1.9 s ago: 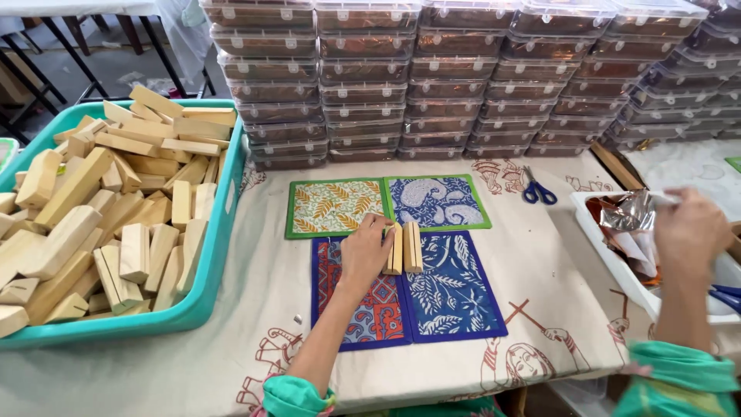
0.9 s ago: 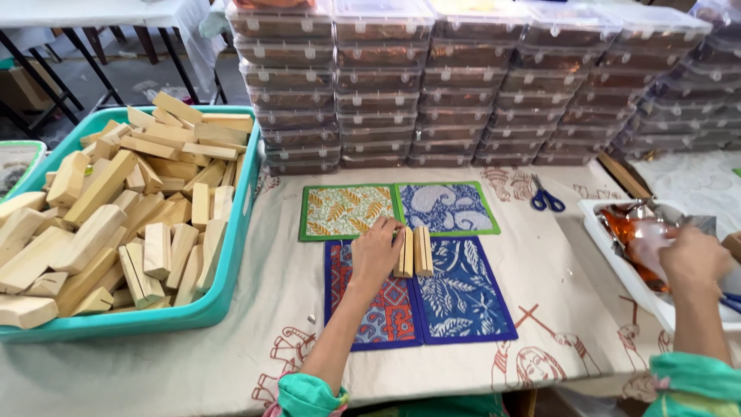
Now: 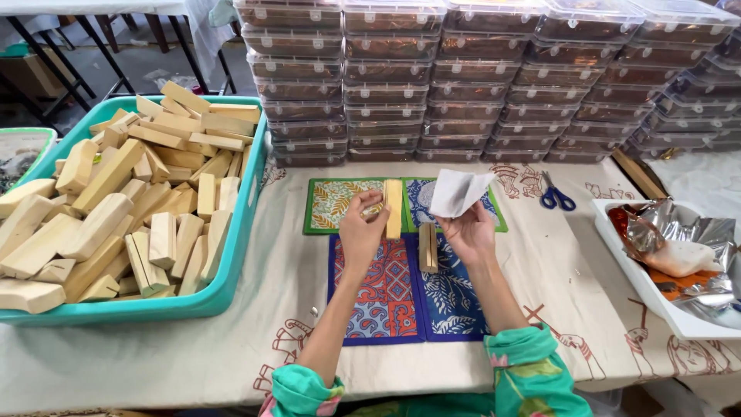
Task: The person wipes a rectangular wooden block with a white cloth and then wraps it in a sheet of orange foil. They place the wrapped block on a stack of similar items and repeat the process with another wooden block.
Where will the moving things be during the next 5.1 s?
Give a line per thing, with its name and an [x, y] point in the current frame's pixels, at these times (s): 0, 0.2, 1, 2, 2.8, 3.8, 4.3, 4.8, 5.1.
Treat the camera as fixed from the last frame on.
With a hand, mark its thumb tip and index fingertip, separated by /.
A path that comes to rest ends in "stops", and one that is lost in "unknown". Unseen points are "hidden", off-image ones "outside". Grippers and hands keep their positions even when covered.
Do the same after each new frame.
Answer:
slotted wooden block: [394, 208] [396, 203] [436, 225] [448, 237] [444, 238] [407, 207] [431, 213] [423, 212] [436, 230]
white cloth: [459, 192] [467, 197] [436, 198] [448, 207] [419, 207] [443, 202] [429, 202] [447, 204] [437, 205]
left hand: [389, 208]/[378, 194] [391, 202]/[381, 189] [438, 252]/[431, 228] [439, 249]/[441, 234] [431, 245]/[433, 231] [411, 226]/[400, 202] [432, 246]/[428, 210] [416, 224]/[403, 185] [444, 256]/[440, 211]
right hand: [477, 199]/[458, 186] [490, 194]/[464, 178] [448, 203]/[439, 197] [463, 201]/[452, 199] [442, 209]/[432, 206] [473, 200]/[449, 189] [449, 202]/[449, 194] [446, 203]/[440, 199] [451, 204]/[444, 201]

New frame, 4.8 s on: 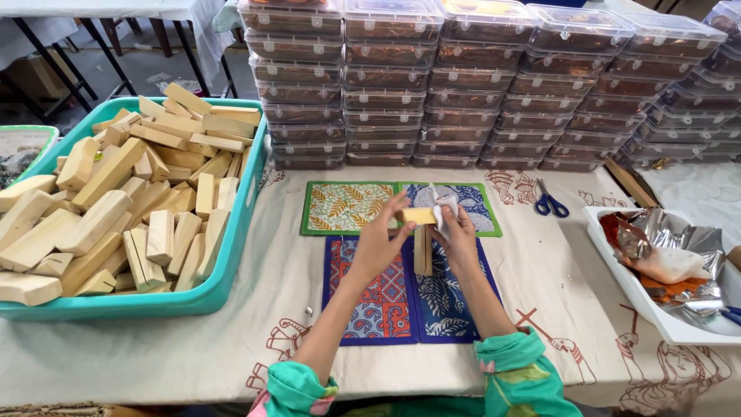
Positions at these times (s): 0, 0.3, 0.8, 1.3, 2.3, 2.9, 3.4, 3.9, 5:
slotted wooden block: [421, 215] [434, 233] [406, 215] [434, 229] [414, 209] [415, 216] [445, 227] [405, 205] [417, 208]
white cloth: [445, 208] [435, 209] [425, 222] [443, 207] [430, 215] [443, 211] [448, 208] [417, 226] [422, 217]
left hand: [415, 227]/[402, 189] [441, 259]/[438, 215] [415, 237]/[388, 184] [423, 230]/[426, 214] [417, 229]/[392, 183] [408, 219]/[394, 201] [444, 260]/[442, 240] [414, 237]/[377, 181] [423, 242]/[399, 191]
right hand: [444, 208]/[438, 204] [449, 209]/[442, 206] [418, 218]/[411, 209] [457, 204]/[448, 205] [433, 208]/[419, 206] [464, 205]/[443, 205] [463, 203]/[438, 207] [420, 216]/[416, 205] [432, 210]/[420, 204]

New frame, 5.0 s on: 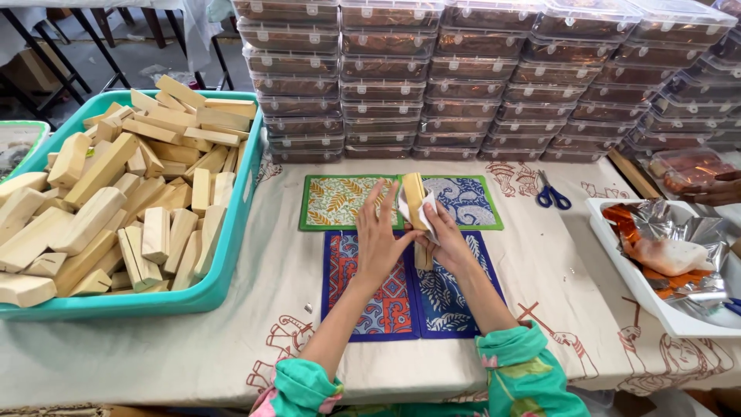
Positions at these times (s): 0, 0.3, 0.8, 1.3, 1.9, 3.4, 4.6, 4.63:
slotted wooden block: [416, 202] [411, 216] [405, 200] [436, 222] [399, 217] [384, 236] [390, 254] [390, 254]
slotted wooden block: [423, 253] [423, 253] [423, 253] [423, 253] [423, 253] [429, 257] [410, 203] [407, 204]
white cloth: [421, 211] [427, 217] [438, 210] [430, 195] [421, 211] [436, 211] [412, 226] [412, 227]
left hand: [422, 237]/[398, 185] [417, 228]/[388, 178] [404, 218]/[396, 207] [441, 250]/[440, 215] [391, 207]/[378, 191] [422, 267]/[422, 226] [419, 239]/[393, 185] [418, 240]/[390, 184]
right hand: [431, 204]/[419, 197] [426, 206]/[414, 208] [453, 197]/[432, 198] [446, 198]/[427, 201] [421, 210]/[410, 208] [445, 200]/[435, 199] [419, 209]/[414, 205] [417, 211]/[411, 205]

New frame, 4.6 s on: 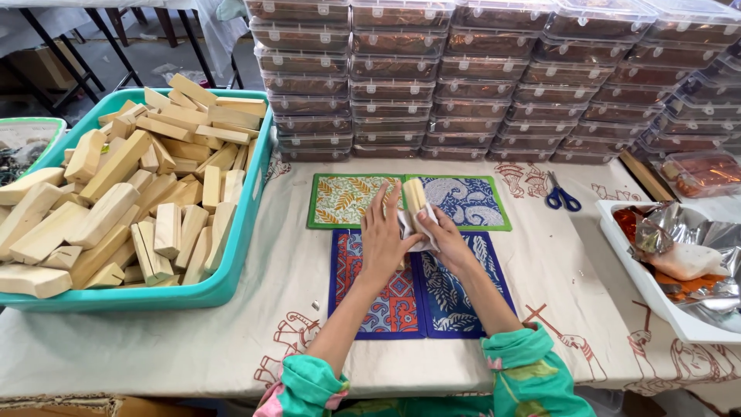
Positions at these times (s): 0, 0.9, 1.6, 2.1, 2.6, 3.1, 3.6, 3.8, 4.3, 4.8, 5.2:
slotted wooden block: [416, 204] [442, 225] [443, 226] [422, 211] [429, 224] [444, 233] [440, 233] [418, 209] [441, 225] [423, 216] [420, 219]
white cloth: [419, 227] [452, 210] [438, 213] [424, 225] [445, 223] [452, 210] [438, 217] [426, 224] [455, 209] [430, 218] [433, 230]
left hand: [425, 240]/[398, 184] [427, 229]/[424, 215] [441, 252]/[411, 190] [432, 244]/[395, 184] [422, 224]/[415, 197] [445, 253]/[439, 229] [444, 259]/[432, 202] [433, 246]/[406, 190] [430, 233]/[421, 201] [436, 251]/[422, 204] [420, 224]/[393, 187]
right hand: [425, 211]/[419, 206] [456, 199]/[449, 193] [454, 201]/[439, 201] [432, 209]/[426, 202] [436, 208]/[429, 211] [457, 201]/[448, 195] [441, 206]/[436, 203] [429, 213]/[426, 207] [459, 204]/[451, 203] [437, 209]/[431, 207] [429, 220]/[430, 211]

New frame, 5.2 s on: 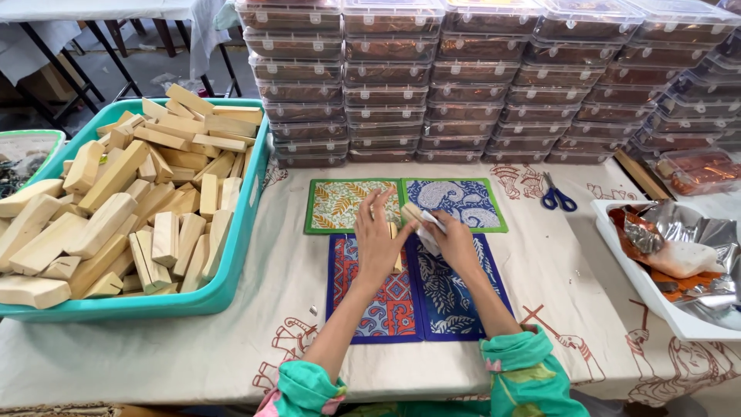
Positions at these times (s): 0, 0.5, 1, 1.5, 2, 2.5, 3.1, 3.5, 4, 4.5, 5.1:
slotted wooden block: [395, 249] [395, 249] [395, 249] [395, 249] [395, 249] [396, 225] [410, 224] [417, 217] [415, 234] stops
slotted wooden block: [417, 220] [422, 245] [420, 249] [420, 249] [418, 243] [426, 222] [420, 225] [429, 217] [415, 227] stops
white cloth: [431, 232] [440, 236] [415, 224] [320, 183] [207, 211] stops
left hand: [417, 226]/[389, 189] [398, 215]/[383, 191] [415, 219]/[397, 200] [326, 182]/[322, 172] [311, 206]/[312, 194] [395, 225]/[380, 210] [416, 233]/[401, 207] [425, 244]/[396, 210] [405, 248]/[397, 221] stops
right hand: [426, 221]/[428, 212] [436, 237]/[435, 226] [430, 213]/[425, 208] [417, 218]/[423, 203] [408, 235]/[415, 216] [425, 213]/[433, 195] [423, 214]/[425, 202] [431, 210]/[439, 195] [427, 246]/[426, 222] stops

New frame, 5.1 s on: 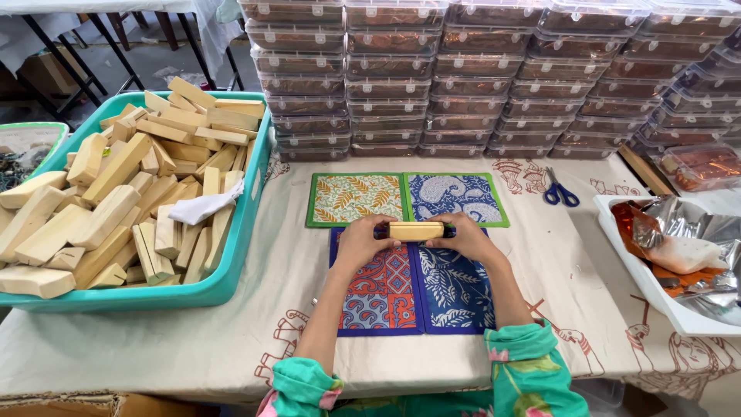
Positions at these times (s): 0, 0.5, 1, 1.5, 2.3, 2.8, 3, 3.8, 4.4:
shiny foil sheet: [691, 229] [691, 229] [691, 229] [669, 223] [691, 225] [693, 228] [684, 231] [678, 185] [410, 160]
left hand: [399, 245]/[394, 219] [409, 243]/[403, 220] [411, 243]/[403, 222] [412, 243]/[404, 222] [411, 244]/[404, 222] [411, 243]/[403, 222] [412, 243]/[404, 222] [411, 243]/[403, 222] [413, 221]/[390, 185]
right hand: [426, 247]/[426, 222] [428, 247]/[427, 222] [569, 169]/[588, 147] [646, 248]/[654, 216] [658, 224]/[663, 229] [638, 228]/[652, 212] [658, 225]/[664, 220] [696, 165]/[704, 171] [488, 167]/[491, 170]

